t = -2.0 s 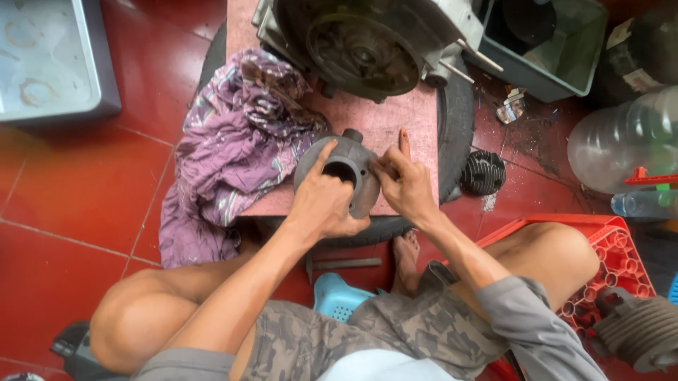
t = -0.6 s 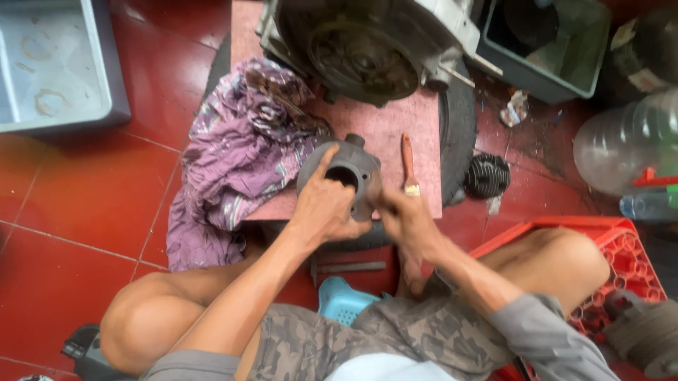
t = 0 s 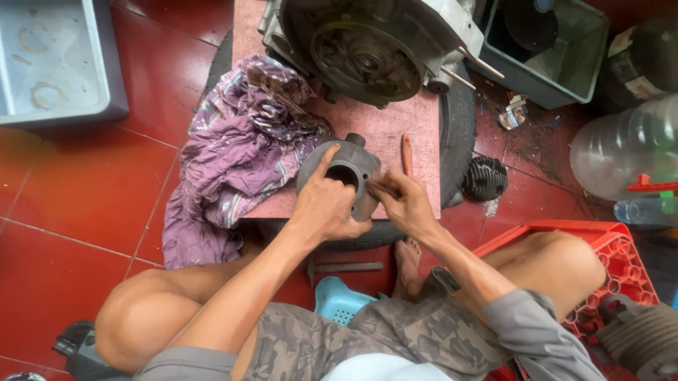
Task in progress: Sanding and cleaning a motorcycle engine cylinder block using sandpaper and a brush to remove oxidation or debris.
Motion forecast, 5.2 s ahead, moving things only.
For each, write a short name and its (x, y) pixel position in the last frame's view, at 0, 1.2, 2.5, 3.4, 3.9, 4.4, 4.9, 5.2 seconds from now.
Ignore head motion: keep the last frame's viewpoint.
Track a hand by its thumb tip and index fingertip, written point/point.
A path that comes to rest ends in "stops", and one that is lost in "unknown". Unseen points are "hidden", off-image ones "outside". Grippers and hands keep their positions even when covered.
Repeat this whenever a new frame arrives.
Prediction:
folded brown sandpaper with blue backing: (372, 186) (373, 203) (378, 213) (382, 177) (385, 174) (379, 177) (383, 200) (386, 213)
left hand: (368, 219)/(339, 200) (371, 220)/(340, 200) (356, 229)/(335, 202) stops
right hand: (369, 188)/(372, 192) (367, 209)/(363, 217) (370, 209)/(375, 220) (378, 171)/(386, 178) (382, 166)/(386, 171) (381, 164)/(385, 168) (373, 194)/(379, 201) (366, 206)/(365, 207)

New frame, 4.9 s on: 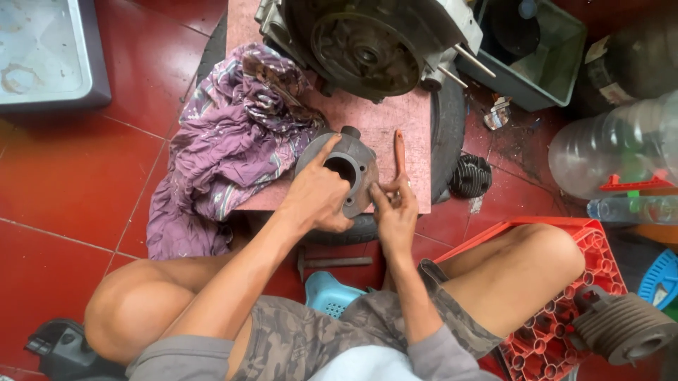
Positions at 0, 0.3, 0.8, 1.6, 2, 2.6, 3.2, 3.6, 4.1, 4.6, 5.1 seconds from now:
orange-handled paintbrush: (400, 167) (400, 167) (400, 167) (426, 162) (505, 169) (431, 185) (425, 167) (417, 196) (410, 192) (404, 189) (398, 196)
folded brown sandpaper with blue backing: (381, 195) (384, 208) (436, 158) (426, 174) (422, 181) (389, 196) (384, 185) stops
left hand: (351, 221)/(330, 195) (353, 221)/(332, 193) (399, 167)/(391, 141) (397, 172)/(419, 163) (417, 189)/(413, 173) (387, 193)/(388, 190) (389, 213)/(388, 189) (383, 212)/(386, 195) stops
right hand: (372, 188)/(377, 195) (365, 200)/(364, 201) (424, 153)/(421, 148) (411, 177)/(424, 172) (477, 164)/(477, 161) (403, 188)/(403, 181) (426, 161)/(414, 165) (391, 191)/(392, 185) (389, 188)/(394, 186) (390, 184)/(396, 184) (386, 192)/(389, 189)

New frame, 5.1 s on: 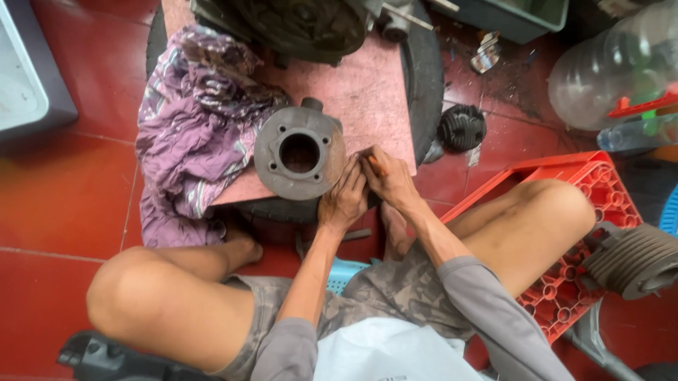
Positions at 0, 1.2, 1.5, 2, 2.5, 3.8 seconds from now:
orange-handled paintbrush: (375, 165) (380, 147) (389, 152) (440, 124) (421, 150) (418, 137)
folded brown sandpaper with blue backing: (361, 159) (362, 164) (362, 164) (370, 176) (378, 176) (378, 160)
left hand: (365, 180)/(361, 170) (371, 183)/(363, 173) (370, 183)/(362, 173) (357, 183)/(355, 166) (372, 184)/(379, 173) (386, 195)/(378, 171)
right hand: (362, 164)/(365, 160) (378, 152)/(383, 147) (385, 156)/(389, 153) (427, 119)/(407, 138) (397, 162)/(384, 145) (402, 126)/(392, 138)

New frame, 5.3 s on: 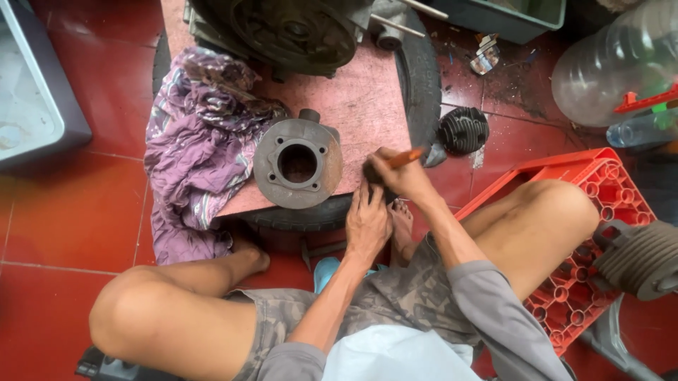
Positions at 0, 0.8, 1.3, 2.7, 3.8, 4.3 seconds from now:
orange-handled paintbrush: (394, 162) (429, 135) (365, 154) (356, 137) (364, 167) (353, 195)
folded brown sandpaper with blue backing: (370, 176) (384, 175) (307, 199) stops
left hand: (387, 207)/(378, 187) (391, 209)/(384, 176) (300, 236)/(286, 238) (301, 207)/(291, 199) (237, 191)/(214, 162) (243, 200)/(237, 179)
right hand: (372, 164)/(373, 167) (403, 138)/(405, 122) (342, 161)/(331, 150) (333, 131)/(326, 135) (328, 165)/(332, 168) (330, 195)/(321, 201)

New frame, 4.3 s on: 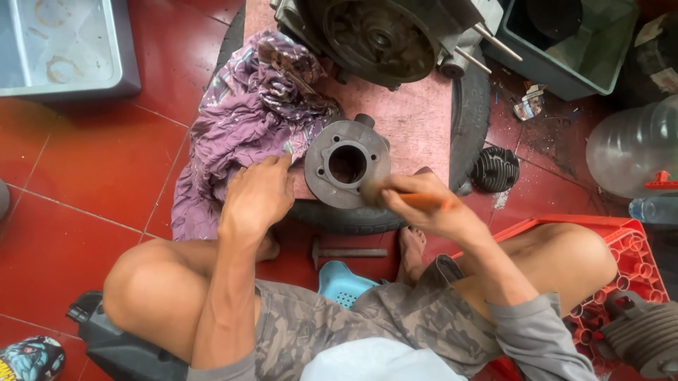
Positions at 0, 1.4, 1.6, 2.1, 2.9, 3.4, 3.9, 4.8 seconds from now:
orange-handled paintbrush: (408, 198) (426, 211) (428, 193) (425, 189) (416, 192) (423, 175) (436, 163) (432, 158)
left hand: (290, 179)/(286, 157) (334, 222)/(297, 140) stops
right hand: (385, 192)/(375, 197) (391, 210)/(387, 205) (405, 182)/(395, 179) (396, 175)/(388, 187) (383, 194)/(380, 202) (404, 155)/(391, 156) (420, 140)/(412, 136) (401, 141)/(396, 136)

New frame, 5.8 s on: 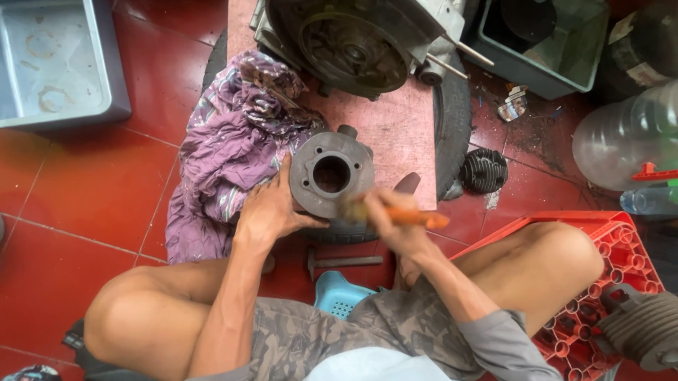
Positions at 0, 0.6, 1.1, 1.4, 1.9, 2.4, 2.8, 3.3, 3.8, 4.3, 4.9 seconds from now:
orange-handled paintbrush: (396, 214) (392, 232) (408, 213) (400, 225) (414, 174) (415, 198) (400, 209) (419, 166) (411, 205) (421, 183) (322, 246)
left hand: (321, 228)/(284, 157) (322, 228)/(286, 158) (327, 229)/(286, 158) (326, 227)/(286, 157) (325, 227)/(284, 159) (326, 227)/(285, 156) (324, 227)/(285, 157) (326, 227)/(284, 159) (325, 226)/(286, 158) (327, 227)/(287, 158) (309, 218)/(291, 153)
right hand: (362, 195)/(355, 202) (368, 210)/(359, 214) (392, 184)/(382, 186) (383, 200)/(372, 205) (397, 156)/(384, 155) (387, 187)/(377, 190) (376, 192)/(367, 195) (401, 148)/(390, 148) (382, 193)/(371, 195) (399, 169)/(387, 155) (299, 220)/(299, 211)

